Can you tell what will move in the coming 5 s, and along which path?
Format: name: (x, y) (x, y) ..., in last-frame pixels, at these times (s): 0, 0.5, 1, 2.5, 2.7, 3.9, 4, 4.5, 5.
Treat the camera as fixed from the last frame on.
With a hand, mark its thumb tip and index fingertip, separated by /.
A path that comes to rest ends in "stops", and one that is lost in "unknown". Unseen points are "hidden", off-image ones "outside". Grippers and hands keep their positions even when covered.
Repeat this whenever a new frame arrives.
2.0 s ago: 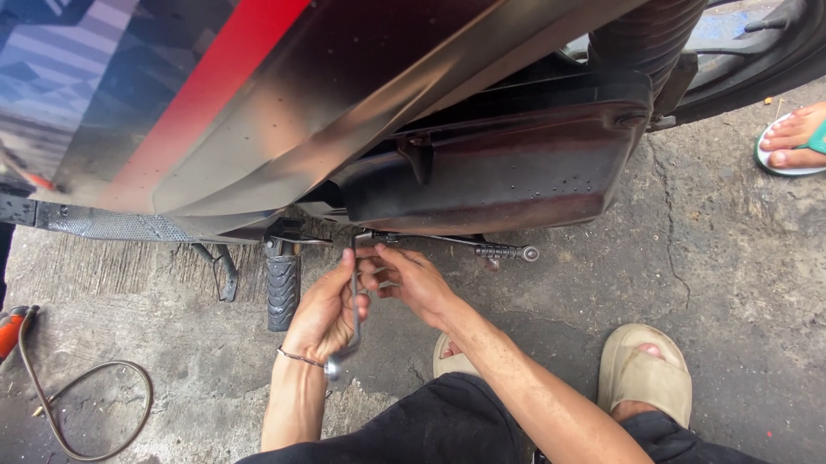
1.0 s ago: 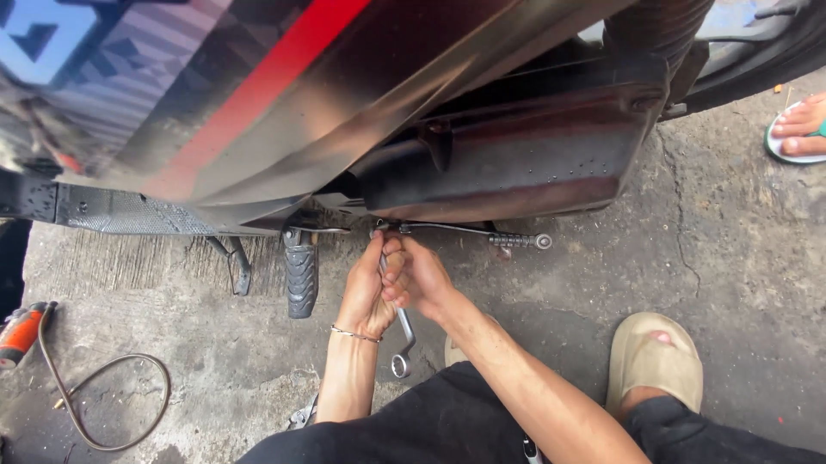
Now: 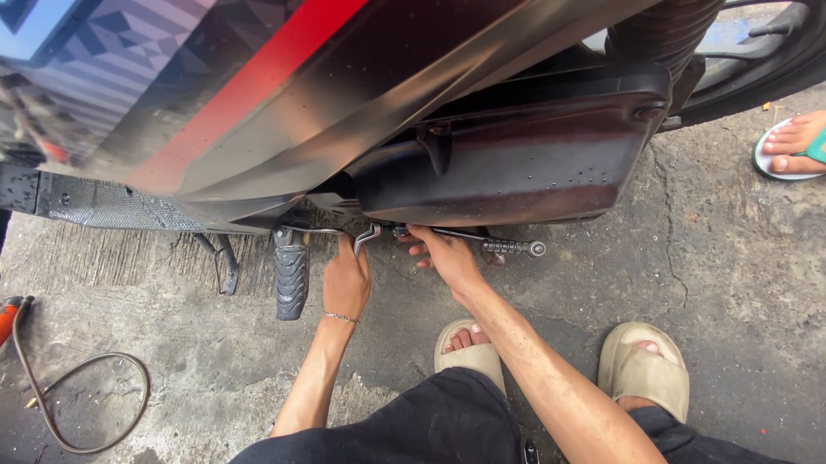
silver offset ring wrench: (355, 258) (347, 239) (320, 238) (379, 313) (379, 307) (356, 254) (354, 247) (352, 242) (328, 243)
left hand: (359, 245)/(356, 244) (348, 222)/(342, 218) (330, 237)/(316, 230) (363, 248)/(382, 254) (363, 245)/(377, 246) (364, 251)/(357, 255) (363, 244)/(354, 250) (359, 244)/(353, 242) (335, 245)/(342, 252)

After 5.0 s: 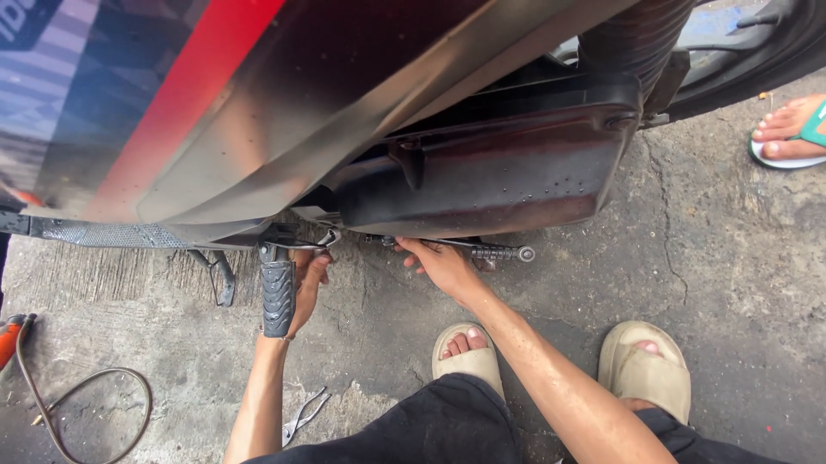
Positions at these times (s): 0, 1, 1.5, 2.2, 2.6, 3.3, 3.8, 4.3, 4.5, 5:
silver offset ring wrench: (316, 251) (386, 300) (368, 290) (373, 314) (360, 322) (346, 250) (345, 242) (340, 249) (340, 245) (338, 240)
left hand: (323, 253)/(331, 260) (347, 255)/(365, 259) (344, 245)/(359, 251) (350, 237)/(368, 254) (356, 244)/(374, 269) (355, 249)/(351, 255) (355, 242)/(346, 231) (339, 230)/(343, 239) (343, 226)/(345, 234) (342, 224)/(342, 232)

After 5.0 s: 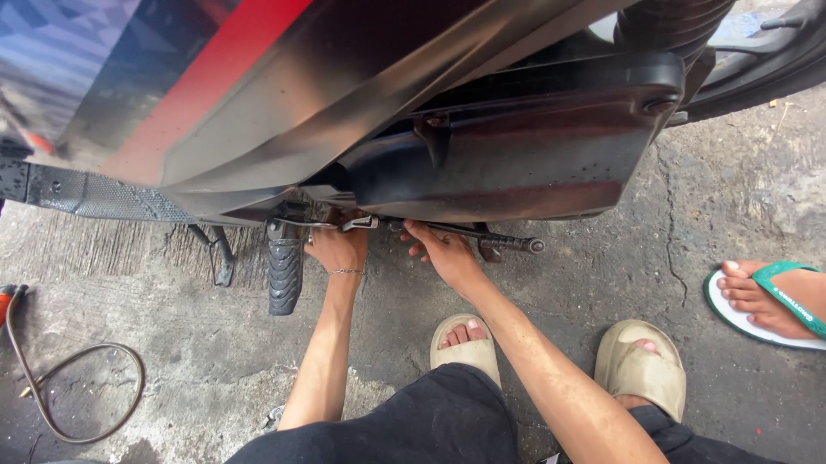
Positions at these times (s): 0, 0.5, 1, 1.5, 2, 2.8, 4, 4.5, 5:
silver offset ring wrench: (343, 228) (346, 221) (328, 261) (347, 242) (344, 242) (385, 276) (412, 255) (396, 295) (386, 307)
left hand: (349, 212)/(348, 220) (341, 209)/(333, 210) (338, 237)/(357, 232) (376, 217)/(372, 220) (380, 224)/(373, 219) (347, 262)/(326, 251) (370, 234)/(368, 230) (353, 245)/(359, 222) (391, 280)/(362, 247)
right hand: (404, 220)/(399, 234) (404, 220)/(399, 230) (404, 220)/(400, 236) (405, 222)/(399, 238) (405, 220)/(397, 233) (422, 300)/(415, 319) (411, 275)/(405, 260) (423, 382)/(396, 333) (426, 370)/(385, 320)

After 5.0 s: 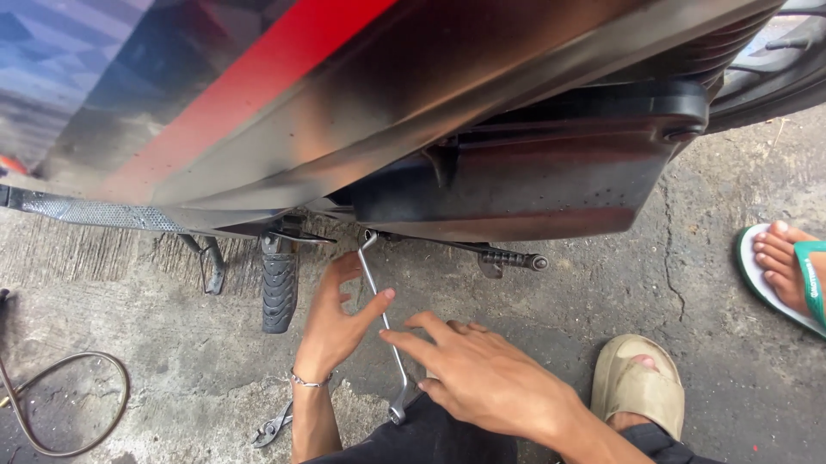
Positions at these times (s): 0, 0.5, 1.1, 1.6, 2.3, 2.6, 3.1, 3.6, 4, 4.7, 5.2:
silver offset ring wrench: (385, 320) (372, 273) (382, 298) (410, 323) (389, 294) (378, 277) (379, 266) (391, 260) (387, 266) (375, 251) (397, 251)
left hand: (390, 292)/(360, 257) (392, 275)/(366, 266) (384, 312)/(386, 311) (408, 332)/(409, 341) (362, 239)/(358, 222) (365, 244)/(362, 239) (362, 251)/(370, 233) (373, 244)/(377, 249) (379, 244)/(384, 234) (364, 248)/(361, 242) (358, 249)/(358, 243)
right hand: (426, 388)/(385, 335) (426, 353)/(419, 310) (428, 326)/(430, 296) (404, 311)/(404, 310) (397, 314)/(373, 284) (392, 318)/(342, 285) (379, 327)/(376, 302) (401, 319)/(398, 319) (383, 317)/(379, 318) (354, 297)/(370, 289) (440, 286)/(440, 267)

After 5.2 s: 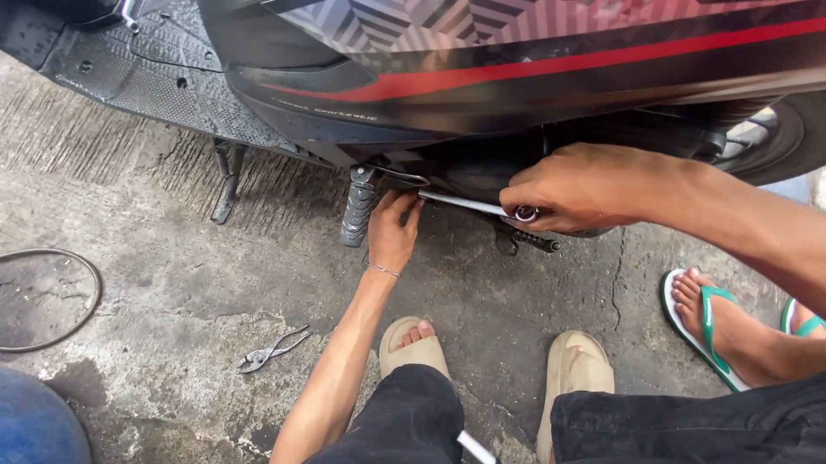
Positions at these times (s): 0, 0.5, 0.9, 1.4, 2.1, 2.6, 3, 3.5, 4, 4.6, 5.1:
silver offset ring wrench: (474, 205) (470, 211) (481, 216) (487, 221) (482, 221) (451, 242) (426, 240) (458, 265) (523, 282) (528, 264) (529, 240)
left hand: (420, 203)/(421, 198) (425, 203)/(422, 201) (433, 203)/(429, 200) (428, 205)/(429, 202) (431, 211)/(432, 204) (443, 200)/(440, 196) (432, 203)/(426, 192) (391, 213)/(404, 217) (431, 197)/(424, 198) (435, 201)/(421, 199) (432, 208)/(422, 198)
right hand: (527, 227)/(529, 215) (523, 235)/(512, 222) (545, 240)/(519, 221) (576, 250)/(556, 239) (545, 240)/(539, 233) (531, 268)/(517, 253) (544, 278)/(529, 259) (501, 296)/(490, 249) (543, 279)/(557, 291) (545, 263)/(565, 274) (548, 234)/(571, 248)

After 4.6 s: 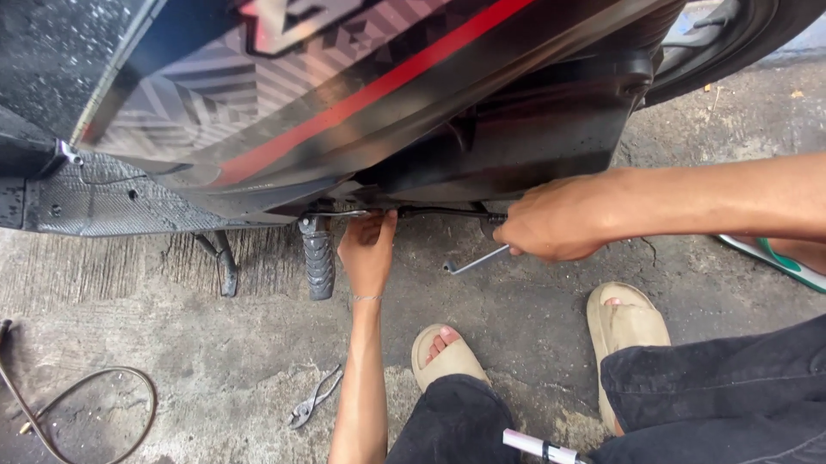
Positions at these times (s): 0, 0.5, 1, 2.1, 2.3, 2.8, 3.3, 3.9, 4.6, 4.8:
silver offset ring wrench: (494, 254) (477, 235) (479, 250) (476, 251) stops
left hand: (395, 212)/(384, 213) (395, 219)/(384, 213) (383, 225)/(392, 210) (392, 218)/(393, 206) (395, 219)/(389, 214) (388, 218)/(394, 208) (393, 213)/(392, 210) (394, 211)/(391, 210) (388, 218)/(395, 208) (397, 217)/(390, 211)
right hand: (509, 248)/(538, 250) (492, 223)/(526, 226) (500, 238)/(525, 248) (496, 238)/(521, 252) (495, 238)/(524, 251) (495, 238)/(520, 252) (495, 240)/(529, 249) (495, 238)/(524, 252) (495, 242)/(530, 247) (494, 239)/(529, 246)

